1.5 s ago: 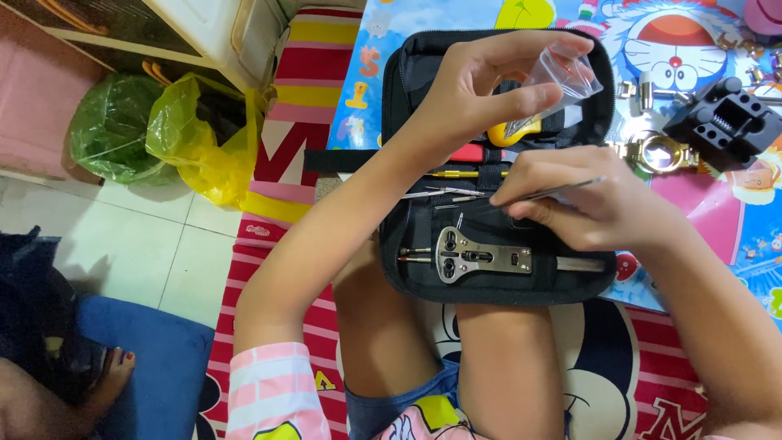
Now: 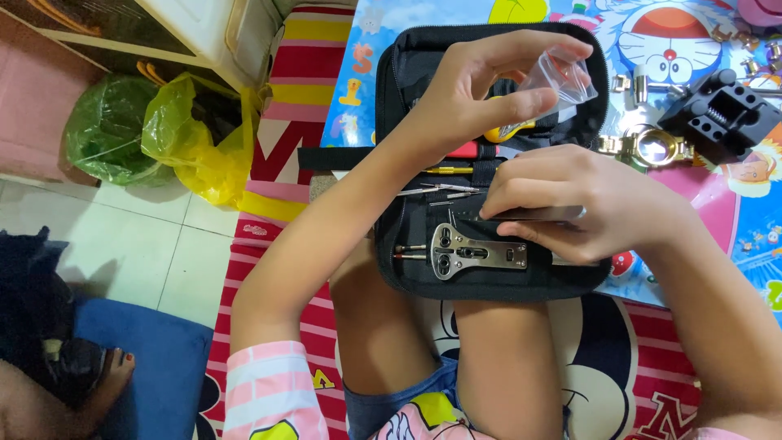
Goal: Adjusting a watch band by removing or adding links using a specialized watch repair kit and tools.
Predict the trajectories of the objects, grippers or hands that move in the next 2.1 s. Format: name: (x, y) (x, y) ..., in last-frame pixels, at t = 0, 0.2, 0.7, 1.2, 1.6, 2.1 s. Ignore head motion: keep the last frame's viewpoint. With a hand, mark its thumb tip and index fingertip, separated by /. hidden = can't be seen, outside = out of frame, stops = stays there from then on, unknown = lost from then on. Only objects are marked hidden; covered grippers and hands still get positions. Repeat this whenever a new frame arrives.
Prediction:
metal tweezers: (532, 214) (522, 213) (507, 209) (477, 198) (487, 169) (678, 89)
tiny metal watch pin: (452, 218) (452, 218) (452, 218) (459, 217) (464, 217) (567, 146)
right hand: (507, 225)/(498, 217) (496, 224)/(490, 216) (482, 226)/(478, 215) (474, 219)/(472, 210) (472, 199)/(473, 195) (588, 123)/(586, 125)

